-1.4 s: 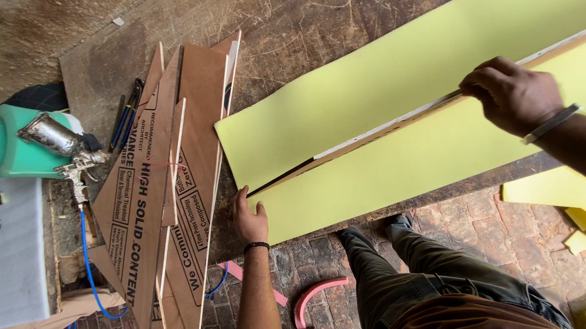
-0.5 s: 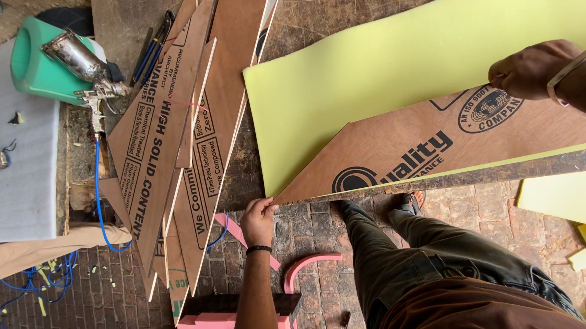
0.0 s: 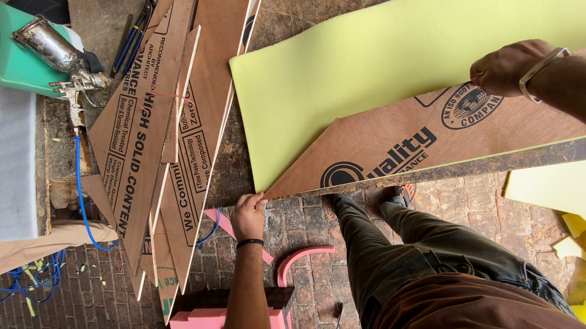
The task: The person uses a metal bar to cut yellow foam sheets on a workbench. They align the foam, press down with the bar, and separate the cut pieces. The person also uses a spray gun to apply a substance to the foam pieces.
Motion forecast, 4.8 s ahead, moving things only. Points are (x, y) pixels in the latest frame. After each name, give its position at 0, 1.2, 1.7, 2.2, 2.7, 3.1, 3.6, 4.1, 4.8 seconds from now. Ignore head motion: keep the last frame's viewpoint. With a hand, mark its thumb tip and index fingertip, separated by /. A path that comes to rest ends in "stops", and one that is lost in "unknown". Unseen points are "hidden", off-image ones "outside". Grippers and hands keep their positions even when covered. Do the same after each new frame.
long plywood panel with Quality logo: (476, 123) (543, 91) outside outside outside outside outside outside outside
long yellow foam sheet: (421, 55) (421, 55) (421, 55) (421, 55) outside outside outside outside outside
left hand: (265, 201)/(260, 194) (259, 203)/(256, 197) (426, 106)/(421, 82) outside outside outside outside outside outside
right hand: (477, 79)/(482, 85) (457, 96)/(455, 85) outside outside outside outside outside outside outside

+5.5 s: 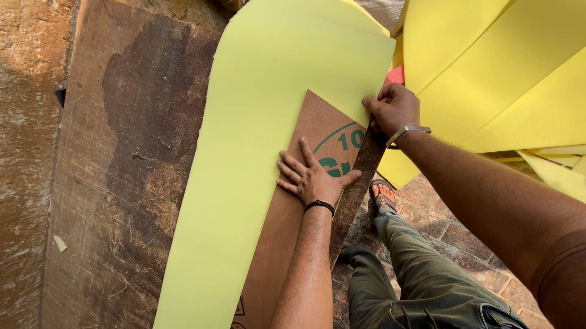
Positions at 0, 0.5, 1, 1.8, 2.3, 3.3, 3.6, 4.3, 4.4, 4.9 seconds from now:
long plywood panel with Quality logo: (279, 251) outside stops
long yellow foam sheet: (231, 196) (248, 277) stops
left hand: (356, 177)/(297, 138) (279, 277)/(255, 266) outside outside outside outside outside outside outside outside
right hand: (365, 100)/(376, 100) (299, 227)/(295, 220) outside outside outside outside outside outside outside outside

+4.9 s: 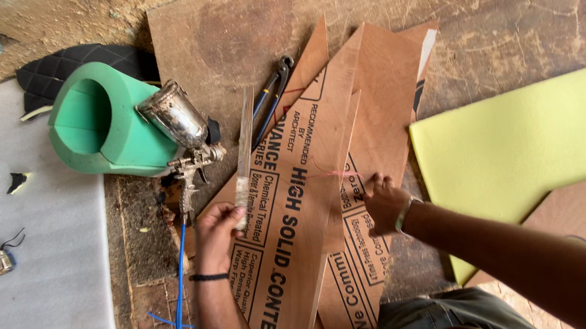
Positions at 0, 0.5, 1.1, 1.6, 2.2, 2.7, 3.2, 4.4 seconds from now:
long yellow foam sheet: (504, 146) (504, 146) (504, 146) (504, 146) (504, 146) (504, 146) (558, 89) (551, 109)
flat metal cutting blade: (244, 157) (414, 203) (519, 223) (507, 219) (478, 246) (452, 297) (572, 286) outside
left hand: (239, 209)/(239, 212) (426, 275)/(422, 272) (446, 227)/(455, 198) (449, 229)/(459, 199) (447, 229)/(456, 198) (445, 220)/(457, 191) (437, 178)/(447, 176) (575, 219)/(581, 220)
right hand: (369, 236)/(372, 194) (432, 257)/(421, 266) (453, 258)/(494, 236) (454, 250)/(492, 231) (420, 290)/(455, 273) outside/(447, 322) outside outside

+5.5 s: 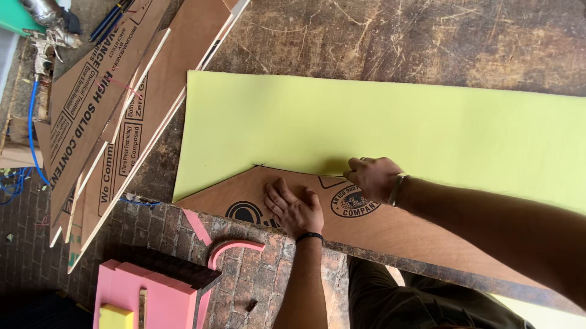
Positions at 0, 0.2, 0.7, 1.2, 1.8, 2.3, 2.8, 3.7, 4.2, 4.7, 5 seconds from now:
long plywood panel with Quality logo: (412, 228) (412, 228) (412, 228) (412, 228) (412, 228) (412, 228) (412, 228) (412, 228) (412, 228) (412, 228) (423, 222)
flat metal cutting blade: (316, 174) (375, 184) (453, 189) (511, 180) outside outside outside outside outside outside outside
left hand: (311, 190)/(279, 180) (309, 191)/(279, 181) (306, 185)/(279, 175) (475, 222)/(425, 191) (427, 200)/(382, 174) (425, 185)/(384, 161) (585, 219)/outside (580, 210)/outside (576, 218)/outside (504, 214)/(512, 176) (480, 244)/(471, 215)
right hand: (364, 186)/(352, 178) (417, 185)/(397, 181) (480, 193)/(454, 186) (525, 194)/(502, 185) outside outside (572, 295)/(585, 277) outside (565, 280)/(561, 255) outside/(556, 327) outside

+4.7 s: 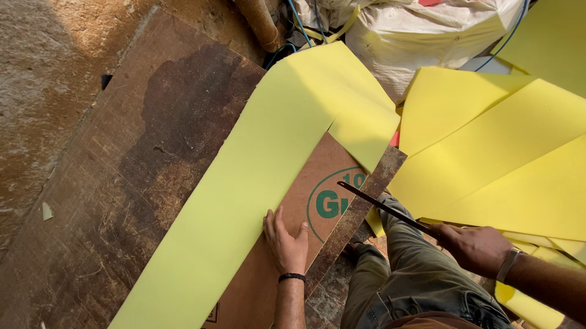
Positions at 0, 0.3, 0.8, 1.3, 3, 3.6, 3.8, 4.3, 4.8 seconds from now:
long plywood panel with Quality logo: (266, 265) (284, 283) (309, 267) (278, 239) hidden (485, 317) outside outside outside
flat metal cutting blade: (389, 210) (287, 191) (224, 184) stops
left hand: (306, 225)/(279, 207) (312, 264)/(284, 258) (372, 328)/outside outside outside outside/(416, 327) outside/(398, 319) outside outside
right hand: (443, 242)/(431, 228) (347, 191)/(327, 179) (358, 295)/(301, 275) (319, 191)/(300, 193) unknown

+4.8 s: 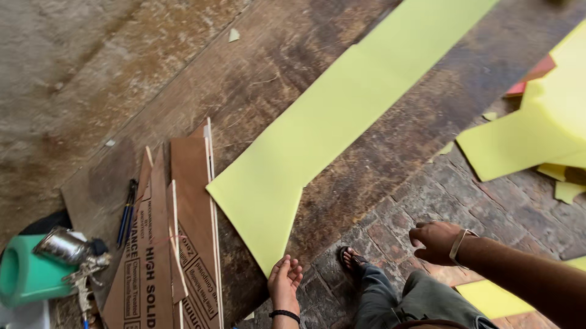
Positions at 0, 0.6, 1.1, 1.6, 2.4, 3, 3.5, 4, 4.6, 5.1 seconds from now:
long yellow foam sheet: (357, 96) (357, 96) (317, 140) (328, 149) (422, 53) (422, 53) (422, 53) (422, 53) (460, 108) (474, 136)
flat metal cutting blade: (395, 14) (395, 14) (395, 14) (395, 14) (395, 14) (395, 14) (374, 30) (340, 19) stops
pointed plywood panel with We Commit print: (195, 233) (195, 233) (193, 240) (197, 237) (277, 155) (366, 125) (364, 118) (364, 112) (362, 107) (375, 115)
left hand: (286, 260)/(290, 257) (231, 285)/(227, 282) (232, 286)/(197, 291) (227, 302)/(196, 294) (214, 235)/(215, 241) (291, 160)/(289, 151) (345, 171)/(320, 131) (343, 168)/(317, 129) (338, 161)/(310, 125) (337, 170)/(317, 130)
right hand: (415, 254)/(416, 244) (293, 242)/(289, 234) (291, 217)/(281, 187) (304, 230)/(293, 202) (295, 172)/(298, 171) (388, 132)/(392, 141) (363, 69)/(351, 62) (367, 65)/(361, 50) (481, 13)/outside (473, 14)/outside

